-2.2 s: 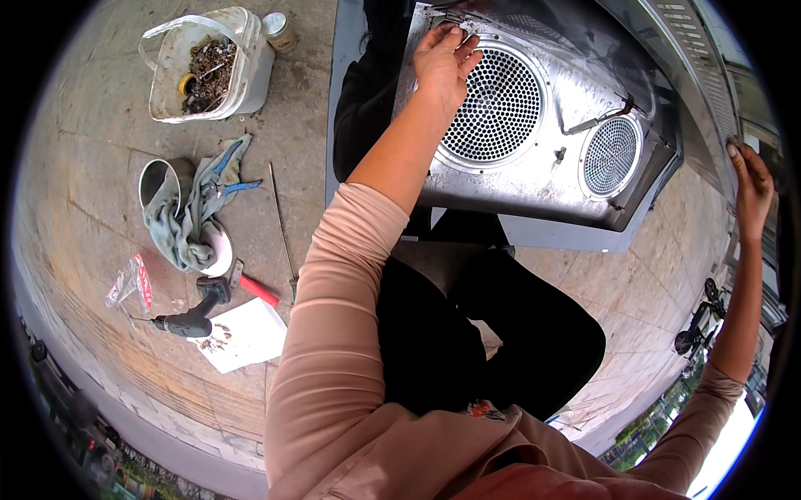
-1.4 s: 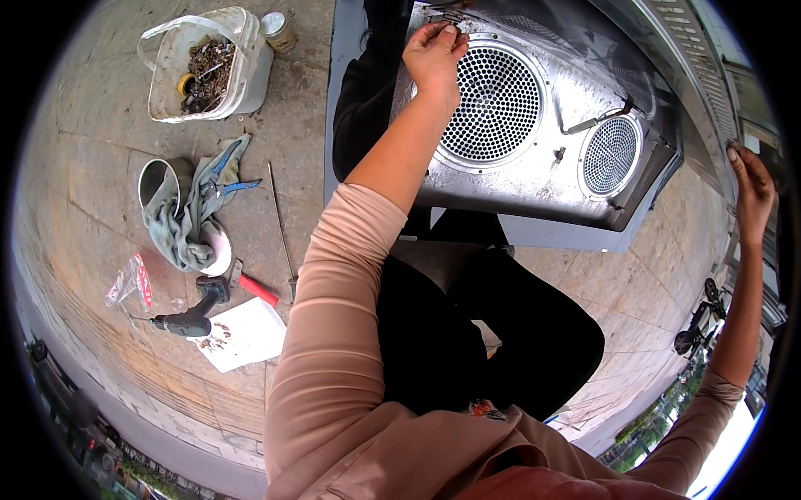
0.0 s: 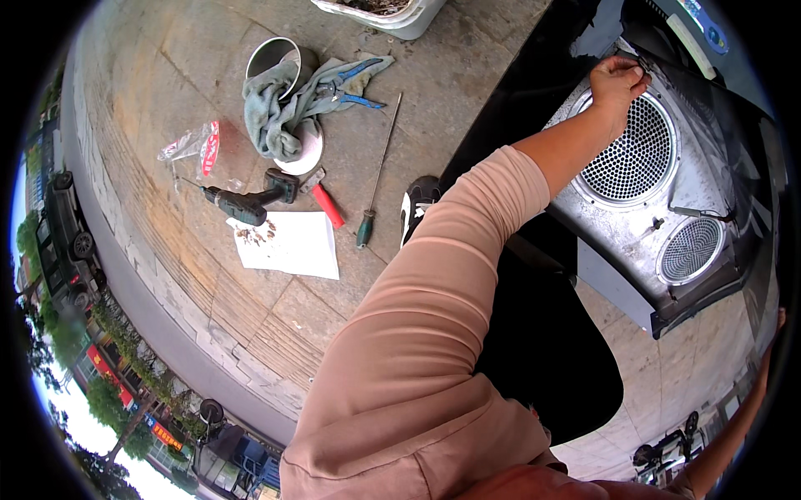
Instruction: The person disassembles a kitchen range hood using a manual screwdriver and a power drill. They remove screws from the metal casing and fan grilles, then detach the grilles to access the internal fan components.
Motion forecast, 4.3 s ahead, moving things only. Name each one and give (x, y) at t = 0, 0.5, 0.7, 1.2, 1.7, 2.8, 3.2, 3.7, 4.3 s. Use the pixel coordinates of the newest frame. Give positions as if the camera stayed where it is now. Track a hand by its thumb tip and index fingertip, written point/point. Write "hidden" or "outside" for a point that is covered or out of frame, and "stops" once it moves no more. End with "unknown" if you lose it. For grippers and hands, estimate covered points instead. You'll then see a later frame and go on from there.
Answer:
left hand: (639, 71)/(635, 66) (640, 69)/(636, 64) (637, 66)/(632, 62) (637, 66)/(628, 60) (637, 63)/(640, 71) (639, 66)/(640, 70) (639, 65)/(639, 70) (640, 65)/(639, 69) (645, 112)/(647, 111)

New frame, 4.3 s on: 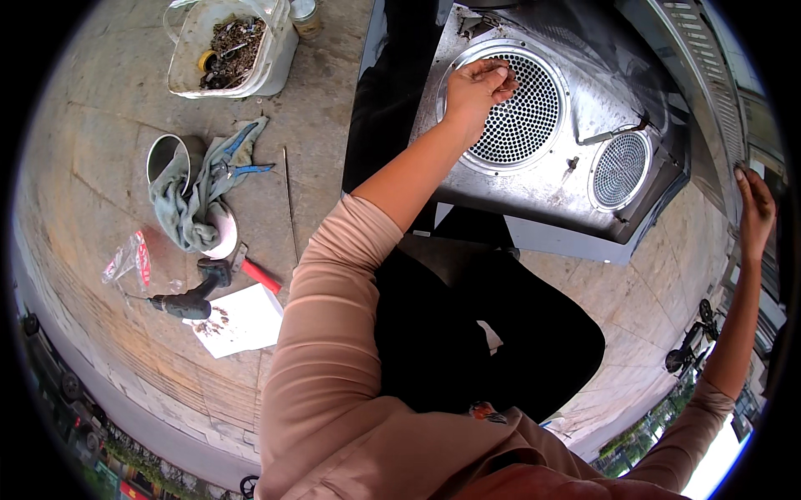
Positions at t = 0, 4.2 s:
long green-handled screwdriver: (292, 220) (290, 197)
left hand: (503, 70)/(506, 67) (307, 236)/(306, 232)

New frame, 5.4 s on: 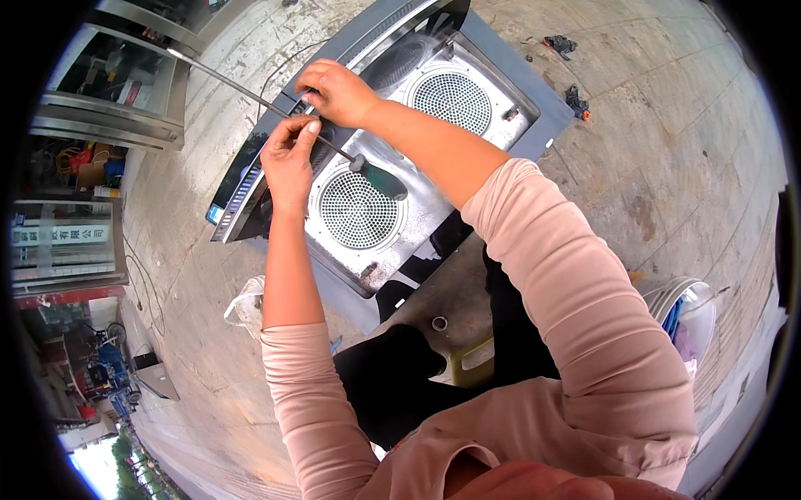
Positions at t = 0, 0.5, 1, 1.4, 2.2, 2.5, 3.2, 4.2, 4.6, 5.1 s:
long green-handled screwdriver: (307, 131) (285, 98) (394, 93) (391, 132) (396, 135) (403, 127) (545, 91) (514, 106) stops
black glass range hood cover with slotted metal edge: (340, 85) (325, 95) (314, 104) (314, 104) (314, 104) (314, 104) (352, 77) (400, 58) (392, 58) (390, 58)
left hand: (315, 123)/(314, 121) (304, 95)/(303, 92) (250, 107)/(258, 104) (242, 103)/(256, 102) (249, 98)/(267, 95) (225, 120)/(268, 91) (325, 80)/(307, 82) outside/(369, 2) outside/(361, 0) outside
right hand: (305, 100)/(300, 91) (360, 156)/(362, 120) (484, 164)/(477, 138) (503, 185)/(496, 158) (502, 189)/(496, 163) (504, 195)/(498, 168) (564, 167)/(569, 150) (552, 158)/(552, 144) (546, 151)/(545, 139) (545, 151)/(547, 136)

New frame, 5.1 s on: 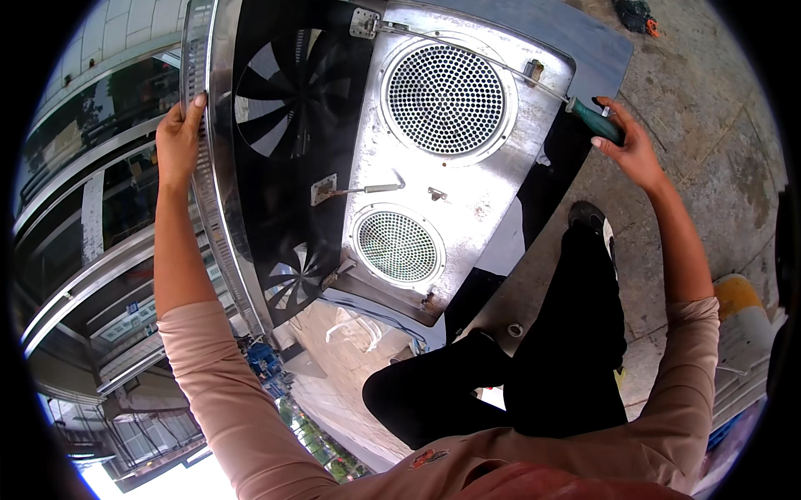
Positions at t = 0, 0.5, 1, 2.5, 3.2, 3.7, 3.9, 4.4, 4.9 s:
right hand: (598, 136)/(596, 104) (625, 115)/(615, 107) (633, 112)/(624, 100) (623, 119)/(610, 112) (622, 117)/(608, 113) (629, 115)/(614, 110) (622, 115)/(610, 112) (629, 113)/(613, 110) (633, 112)/(615, 106)

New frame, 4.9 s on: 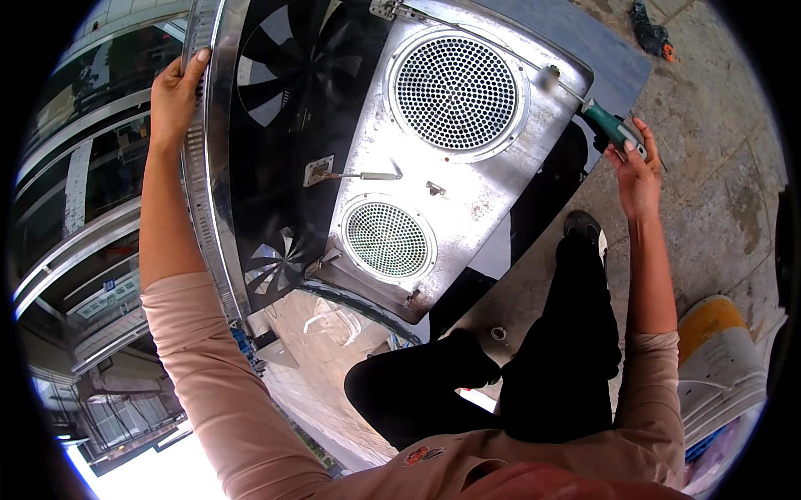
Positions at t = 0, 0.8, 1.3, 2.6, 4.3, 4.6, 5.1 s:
long green-handled screwdriver: (534, 65) (543, 67) (531, 73) (532, 72) (496, 66) (208, 283) (195, 252)
black glass range hood cover with slotted metal edge: (274, 150) (274, 150) (273, 149) (274, 148) (275, 231) (260, 260) (251, 291)
left hand: (206, 50)/(208, 69) (205, 49)/(207, 69) (207, 49)/(210, 65) (205, 49)/(209, 63) (209, 230)/(200, 227) (223, 280)/(220, 277) (229, 301)/(227, 298)
right hand: (646, 129)/(627, 121) (638, 138)/(624, 129) (628, 138)/(614, 129) (617, 150)/(617, 128) (620, 183)/(580, 144) (255, 333)/(262, 290) (192, 268)/(185, 234)

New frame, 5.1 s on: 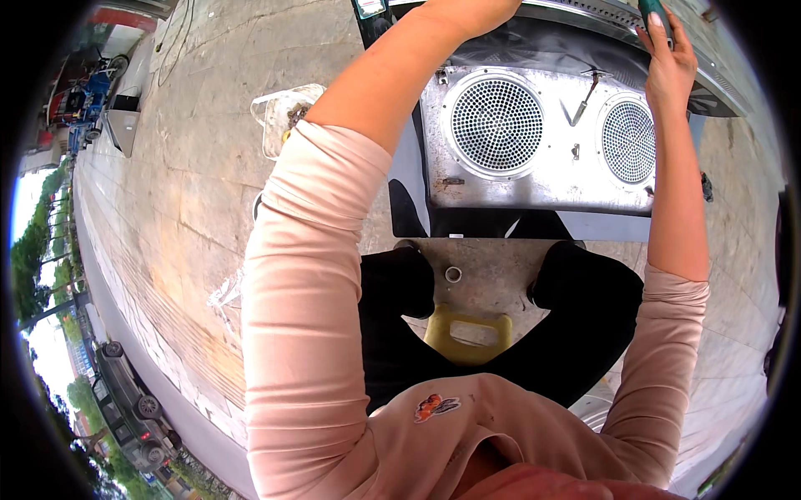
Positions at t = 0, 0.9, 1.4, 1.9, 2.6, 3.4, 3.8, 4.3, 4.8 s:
long green-handled screwdriver: (650, 10) (644, 17) (646, 17) (645, 41) (451, 167) (445, 150) (450, 146) (456, 142) (417, 40)
black glass range hood cover with slotted metal edge: (569, 37) (528, 34) (525, 37) (546, 36) (623, 78) (554, 28) (546, 29) (570, 29) (565, 30)
left hand: outside (440, 75)/(442, 74) (440, 71)/(443, 71) (615, 31)/(608, 12) (449, 246)/(454, 233) (447, 201)/(446, 194) (451, 194)/(448, 189) (458, 193)/(457, 187) (442, 81)/(432, 56)
right hand: (663, 20)/(666, 13) (655, 50)/(664, 38) (656, 53)/(665, 40) (657, 72)/(659, 48) (612, 69)/(632, 31) (609, 14)/outside (608, 6)/outside (611, 10)/outside (610, 27)/outside

